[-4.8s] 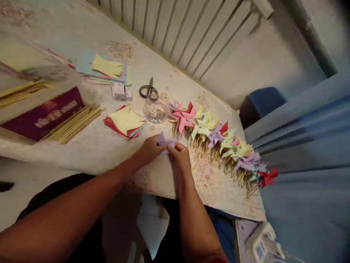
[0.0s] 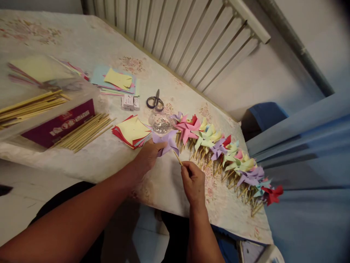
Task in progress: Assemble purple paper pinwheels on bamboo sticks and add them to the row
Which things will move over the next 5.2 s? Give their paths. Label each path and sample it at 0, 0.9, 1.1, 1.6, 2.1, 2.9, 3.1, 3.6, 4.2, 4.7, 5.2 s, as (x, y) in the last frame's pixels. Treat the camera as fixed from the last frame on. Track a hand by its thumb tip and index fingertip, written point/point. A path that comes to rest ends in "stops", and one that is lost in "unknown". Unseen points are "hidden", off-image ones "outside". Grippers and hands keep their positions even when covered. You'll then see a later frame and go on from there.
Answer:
purple paper pinwheel: hidden (170, 145) (170, 146) (170, 147) (170, 146) (169, 147) (169, 150) (171, 157) (171, 159) (171, 159) (170, 153)
thin bamboo stick: (179, 161) (179, 160) (179, 160) (177, 160) (177, 159) (185, 162) (195, 158) (188, 157) (184, 157) (183, 157) (190, 158)
right hand: (183, 167)/(178, 167) (180, 162)/(177, 164) (179, 162)/(177, 164) (178, 162)/(176, 165) (177, 162)/(175, 164) (187, 165)/(185, 166) (200, 161)/(197, 161) (194, 159)/(190, 160) (189, 159)/(185, 160) (188, 160)/(184, 161) (193, 161)/(191, 161)

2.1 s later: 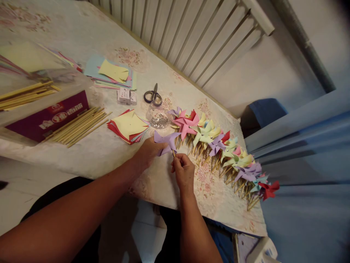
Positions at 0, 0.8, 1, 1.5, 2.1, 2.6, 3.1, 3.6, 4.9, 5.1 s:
purple paper pinwheel: (167, 142) (166, 142) (167, 145) (168, 152) (168, 155) (168, 154) (167, 148) (165, 144) (171, 157) (171, 159)
thin bamboo stick: (174, 155) (182, 157) (193, 154) (185, 152) (181, 153) (181, 152) (187, 154) (183, 153) hidden hidden
left hand: (168, 146)/(169, 142) (167, 146)/(167, 142) (167, 149)/(166, 146) (169, 154)/(168, 153) (169, 156)/(168, 153) (169, 156)/(168, 153) (166, 150)/(165, 148) (165, 147)/(165, 141) (171, 157)/(169, 154) (171, 159)/(170, 157)
right hand: (175, 157)/(172, 160) (185, 160)/(182, 162) (198, 157)/(195, 157) (192, 155)/(188, 155) (186, 155)/(182, 156) (186, 155)/(182, 157) (191, 157)/(189, 157) (182, 155)/(182, 155) (173, 158)/(172, 159) (173, 158)/(174, 158)

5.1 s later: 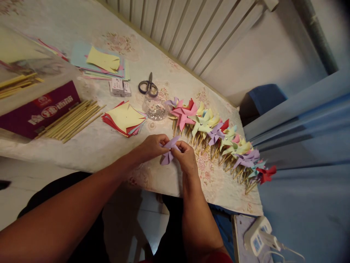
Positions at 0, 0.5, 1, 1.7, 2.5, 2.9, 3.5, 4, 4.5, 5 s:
purple paper pinwheel: (170, 150) (166, 138) (163, 133) (158, 129) (162, 134) (163, 135) stops
thin bamboo stick: hidden (183, 141) (171, 144) (169, 148) (171, 148) (172, 147) (180, 144) (179, 145) (178, 145) (182, 144)
left hand: (170, 150)/(168, 148) (166, 142)/(167, 137) (163, 136)/(164, 132) (161, 131)/(161, 127) (164, 137)/(165, 132) (165, 138)/(165, 132) (167, 138)/(163, 140) (166, 142)/(166, 141) (165, 144)/(165, 143) (163, 140)/(164, 138)
right hand: (171, 148)/(172, 149) (184, 143)/(184, 143) (177, 151)/(172, 152) (169, 154)/(169, 153) (171, 148)/(171, 150) (174, 147)/(174, 150) (187, 145)/(184, 148) (184, 146)/(181, 149) (184, 146)/(181, 149) (189, 146)/(186, 148)

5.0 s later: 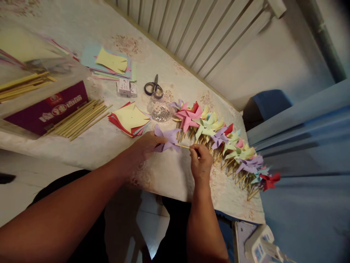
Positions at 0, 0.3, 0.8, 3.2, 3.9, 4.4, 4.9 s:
purple paper pinwheel: (167, 139) (165, 135) (164, 133) hidden hidden (171, 135) (180, 138)
thin bamboo stick: (186, 147) (189, 148) (176, 149) hidden hidden hidden hidden
thin bamboo stick: hidden hidden hidden hidden (63, 159) (197, 155) (203, 146)
left hand: (167, 141)/(168, 139) (166, 136)/(165, 133) (167, 136)/(166, 132) unknown
right hand: (192, 149)/(190, 151) (194, 150)/(192, 152) (182, 154)/(179, 152) (87, 131)/(89, 133) (80, 166)/(36, 160) (198, 145)/(197, 144) (203, 144)/(201, 141)

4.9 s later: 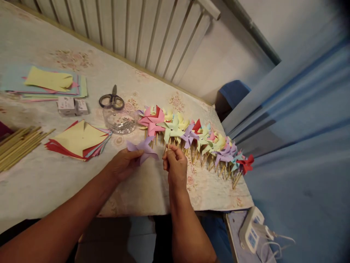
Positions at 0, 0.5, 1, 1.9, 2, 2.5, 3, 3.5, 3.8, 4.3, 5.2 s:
purple paper pinwheel: (143, 149) (145, 150) (141, 149) (139, 149) (139, 149) (138, 150) (136, 149) (135, 149) (135, 149) (129, 147) (125, 158)
thin bamboo stick: (168, 152) (168, 156) (166, 163) (164, 160) (163, 160) (163, 164) (161, 165) (161, 163) (160, 162) (155, 162) (153, 169)
left hand: (147, 153)/(145, 149) (147, 153)/(146, 149) (143, 153)/(143, 149) (142, 153)/(140, 151) (142, 153)/(140, 151) (141, 154)/(141, 151) (138, 154)/(139, 152) (139, 154)/(137, 152) (138, 153)/(136, 152) (131, 152)/(128, 150) (128, 161)/(124, 157)
right hand: (168, 150)/(166, 147) (168, 151)/(166, 151) (166, 151)/(164, 151) (164, 150)/(163, 155) (164, 150)/(163, 156) (162, 150)/(160, 152) (162, 150)/(160, 155) (161, 151)/(159, 153) (160, 151)/(157, 152) (162, 149)/(164, 150) (159, 174)/(154, 173)

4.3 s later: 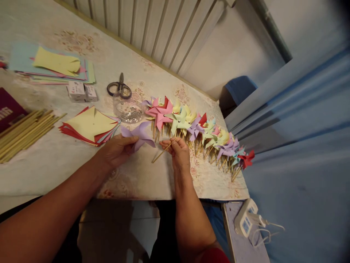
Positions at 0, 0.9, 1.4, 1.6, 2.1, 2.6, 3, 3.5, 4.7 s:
purple paper pinwheel: (139, 135) (136, 144) (137, 133) (141, 133) (153, 136) (154, 137) (151, 137) stops
thin bamboo stick: (163, 151) (159, 158) (166, 146) (168, 142) (174, 142) (175, 144) (173, 147) stops
left hand: (141, 139)/(138, 137) (139, 147)/(135, 143) (139, 136)/(133, 136) (145, 137)/(139, 136) (155, 140)/(155, 137) (157, 141)/(157, 137) (154, 141)/(153, 137) stops
right hand: (171, 139)/(171, 140) (165, 163)/(160, 162) (166, 145)/(165, 139) (168, 140)/(166, 137) (175, 137)/(174, 139) (175, 139)/(175, 141) (173, 139)/(173, 144) stops

